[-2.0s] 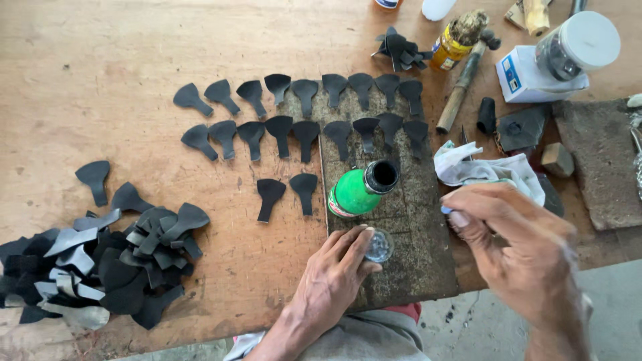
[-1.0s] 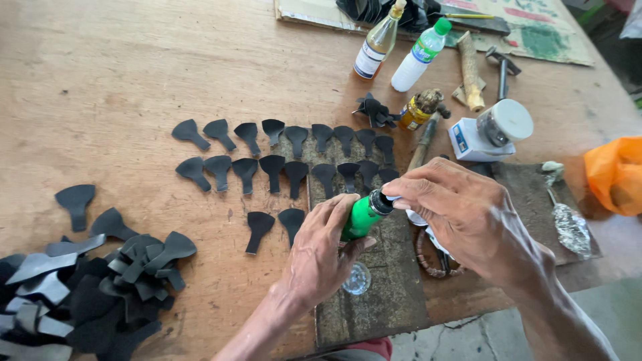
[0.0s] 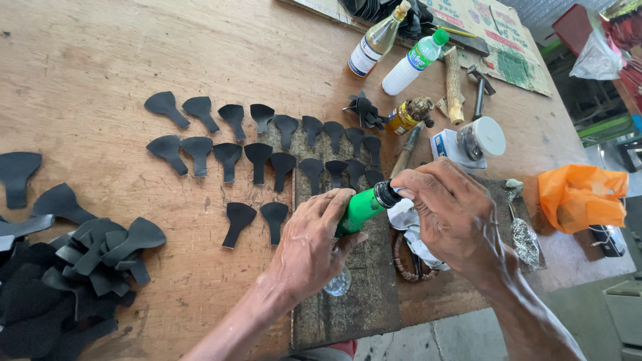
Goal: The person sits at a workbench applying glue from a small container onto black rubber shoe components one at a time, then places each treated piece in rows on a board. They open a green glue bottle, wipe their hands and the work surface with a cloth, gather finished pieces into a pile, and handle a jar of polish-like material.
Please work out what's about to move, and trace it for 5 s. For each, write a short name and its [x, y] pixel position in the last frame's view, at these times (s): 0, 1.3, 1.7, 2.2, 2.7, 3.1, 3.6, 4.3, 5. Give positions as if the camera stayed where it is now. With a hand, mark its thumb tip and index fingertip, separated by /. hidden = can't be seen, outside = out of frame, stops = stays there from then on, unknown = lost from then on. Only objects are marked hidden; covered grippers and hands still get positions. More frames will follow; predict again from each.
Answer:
green Mountain Dew glue bottle: [361, 208] [343, 226] [338, 227] [333, 226] [336, 243] [340, 253] [335, 280] [351, 319] [401, 266]
stained whitish bottle cap: [398, 189] [378, 255] [371, 232] [364, 208] [409, 221] [407, 237] [388, 261] [440, 307] [482, 259]
left hand: [363, 237]/[350, 191] [353, 248]/[348, 197] [360, 249]/[351, 192] [359, 244]/[353, 202] [348, 272]/[355, 233] [350, 290]/[354, 256] [342, 327]/[352, 289] [363, 356]/[372, 286] [409, 279]/[420, 247]
right hand: [413, 191]/[401, 181] [379, 263]/[378, 247] [358, 275]/[350, 255] [364, 215]/[363, 198] [414, 234]/[401, 214] [417, 247]/[399, 234] [391, 284]/[374, 246] [430, 314]/[450, 302] [480, 250]/[488, 265]

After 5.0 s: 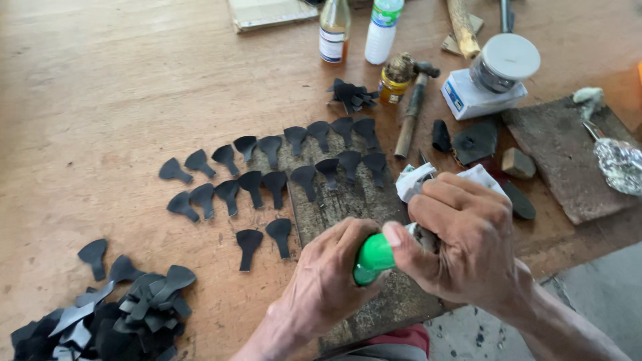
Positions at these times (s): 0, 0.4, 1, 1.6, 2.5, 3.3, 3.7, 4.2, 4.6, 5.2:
green Mountain Dew glue bottle: [374, 256] [394, 239] [444, 210] [460, 11] [416, 40] stops
stained whitish bottle cap: [415, 236] [437, 213] [508, 195] outside hidden hidden hidden hidden hidden hidden
small clear plastic glue cup: hidden hidden [355, 287] [393, 79] [431, 112] [463, 87] [452, 101] [440, 117] stops
white cloth with green marks: [451, 183] [451, 183] [451, 183] [451, 183] [451, 183] [449, 182] [458, 187] [553, 175] [469, 100] [477, 241]
left hand: [381, 269]/[374, 234] [402, 260]/[368, 171] [358, 294]/[359, 248] [395, 96]/[403, 42] [430, 118]/[442, 77] [465, 95]/[471, 55] [441, 99]/[461, 67] [489, 116]/[483, 109] [460, 88]/[464, 110] [472, 255]/[470, 220]
right hand: [394, 230]/[440, 237] [408, 281]/[408, 215] [445, 208]/[461, 177] outside [457, 19]/outside [460, 181]/[465, 178] [481, 186]/[487, 194] [566, 142]/[564, 135] [433, 186]/[433, 166] [483, 259]/[479, 229]

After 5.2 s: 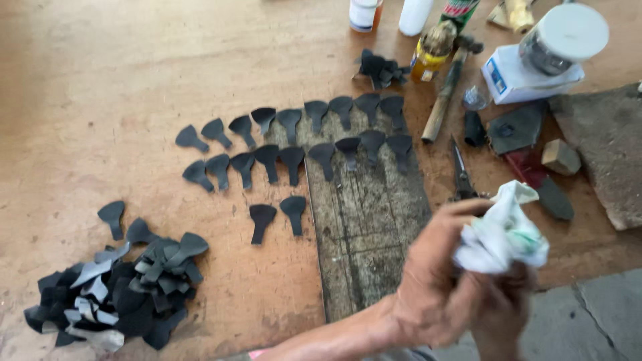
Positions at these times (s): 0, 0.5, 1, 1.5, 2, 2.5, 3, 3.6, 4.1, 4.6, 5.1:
white cloth with green marks: [502, 236] [408, 233] [412, 240] [476, 220] stops
black fan-shaped rubber piece: [191, 248] [191, 248] [191, 248] [191, 248] [196, 243] [215, 227] [363, 181] [344, 186] [341, 232] [341, 262] [319, 270]
black fan-shaped rubber piece: [393, 108] [393, 108] [393, 108] [393, 108] [393, 108] [393, 108] [393, 108] [401, 113] [352, 229] [353, 263] [326, 266]
left hand: [502, 253]/[505, 215] [361, 266]/[359, 200] [362, 264]/[365, 217] [337, 270]/[331, 229] [178, 256]/[153, 236] [192, 229]/[187, 214] [351, 171]/[351, 153] [330, 180]/[332, 169] [321, 234]/[328, 218] [324, 269]/[328, 247] [302, 277]/[307, 258]
right hand: [506, 255]/[505, 223] [374, 258]/[377, 237] [374, 264]/[375, 246] [355, 237]/[361, 216] [230, 290]/[220, 275] [299, 263]/[297, 251] [391, 110]/[388, 98] [397, 111]/[402, 102] [355, 219]/[348, 207] [356, 249]/[351, 239] [326, 256]/[322, 247]

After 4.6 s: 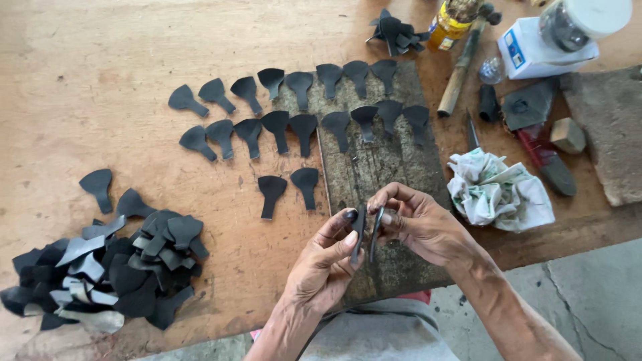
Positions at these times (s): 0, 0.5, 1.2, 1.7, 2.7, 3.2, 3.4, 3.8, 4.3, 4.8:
black fan-shaped rubber piece: [358, 231] [332, 239] [353, 228] [367, 172] [193, 219] hidden hidden hidden hidden hidden
black fan-shaped rubber piece: [376, 231] [347, 234] [368, 226] [410, 127] [411, 74] stops
black fan-shaped rubber piece: [97, 187] [97, 187] [97, 187] [97, 187] [97, 187] [97, 187] [97, 187] [97, 187] [95, 182] [124, 168]
black fan-shaped rubber piece: [132, 204] [132, 204] [132, 204] [132, 204] [132, 204] [132, 204] [132, 204] [127, 201] [123, 173] [137, 174]
large heap of black rubber pieces: [105, 271] [105, 271] [105, 271] [105, 271] [105, 271] [133, 268] [119, 270] [107, 269] [102, 272] [102, 272]
left hand: [351, 236]/[352, 214] [326, 244]/[328, 226] [345, 235]/[346, 218] [355, 176]/[353, 159] [196, 223]/[179, 207] [30, 285]/outside [15, 283]/outside [12, 285]/outside [14, 284]/[2, 269] [10, 290]/[4, 274]
right hand: [387, 215]/[380, 205] [354, 222]/[347, 214] [373, 216]/[361, 206] [419, 111]/[414, 100] [306, 191]/[298, 180] [180, 303]/[144, 244] [164, 293]/[139, 241] [107, 202]/[86, 182] [93, 188]/[79, 170] [118, 163]/[106, 155]

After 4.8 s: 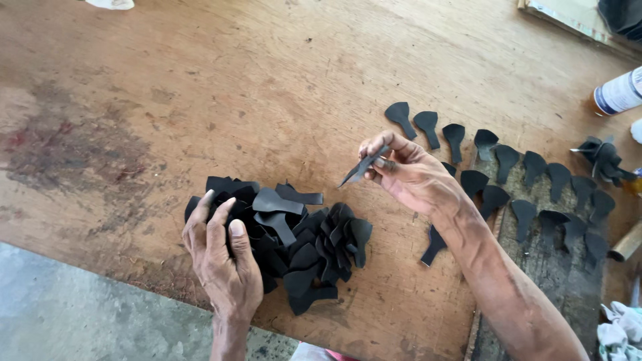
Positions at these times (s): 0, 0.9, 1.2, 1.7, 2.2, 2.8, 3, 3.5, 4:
black fan-shaped rubber piece: [366, 165] [403, 222] [352, 232] hidden hidden hidden hidden hidden hidden
black fan-shaped rubber piece: [358, 170] [376, 211] [339, 226] hidden hidden hidden hidden hidden hidden
large heap of black rubber pieces: [281, 239] [281, 239] [281, 239] [271, 240] [250, 223] stops
left hand: [237, 221]/[231, 201] [246, 225]/[240, 203] [246, 223]/[222, 198] [249, 235]/[221, 202] [338, 263]/[327, 247] [506, 265]/[523, 243] [559, 270]/[582, 251] [601, 299]/[607, 284] [598, 289]/[606, 278]
right hand: [382, 165]/[380, 154] [415, 214]/[409, 209] [356, 229]/[343, 215] [332, 274]/[331, 214] [449, 293]/[439, 268] [561, 341]/[560, 327] [598, 307]/[598, 294] [624, 220]/outside [616, 198]/[627, 176]

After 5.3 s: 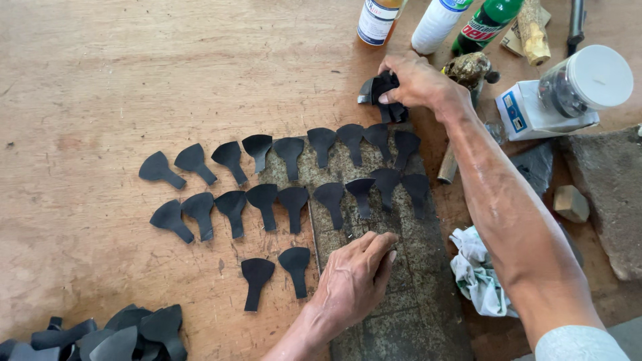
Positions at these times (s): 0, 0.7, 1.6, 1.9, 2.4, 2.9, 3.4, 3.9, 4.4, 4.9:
small bunch of black rubber pieces: [384, 94] [385, 89] [412, 254] [401, 275] [400, 281] [392, 292] [395, 293] [397, 291] stops
left hand: [390, 253]/[392, 240] [390, 254]/[393, 241] [379, 266]/[382, 244] [376, 284]/[373, 262] [382, 312]/[381, 270] [384, 312]/[385, 281] [387, 302]/[387, 273] [385, 290]/[382, 263] [395, 294]/[391, 265] [394, 302]/[391, 274]
right hand: [376, 103]/[376, 71] [373, 93]/[366, 69] [409, 278]/[401, 254] [401, 299]/[391, 270] [408, 283]/[385, 262] [399, 286]/[375, 269] [401, 283]/[373, 265] [404, 284]/[371, 270] [409, 273]/[386, 275] [407, 275]/[382, 271]

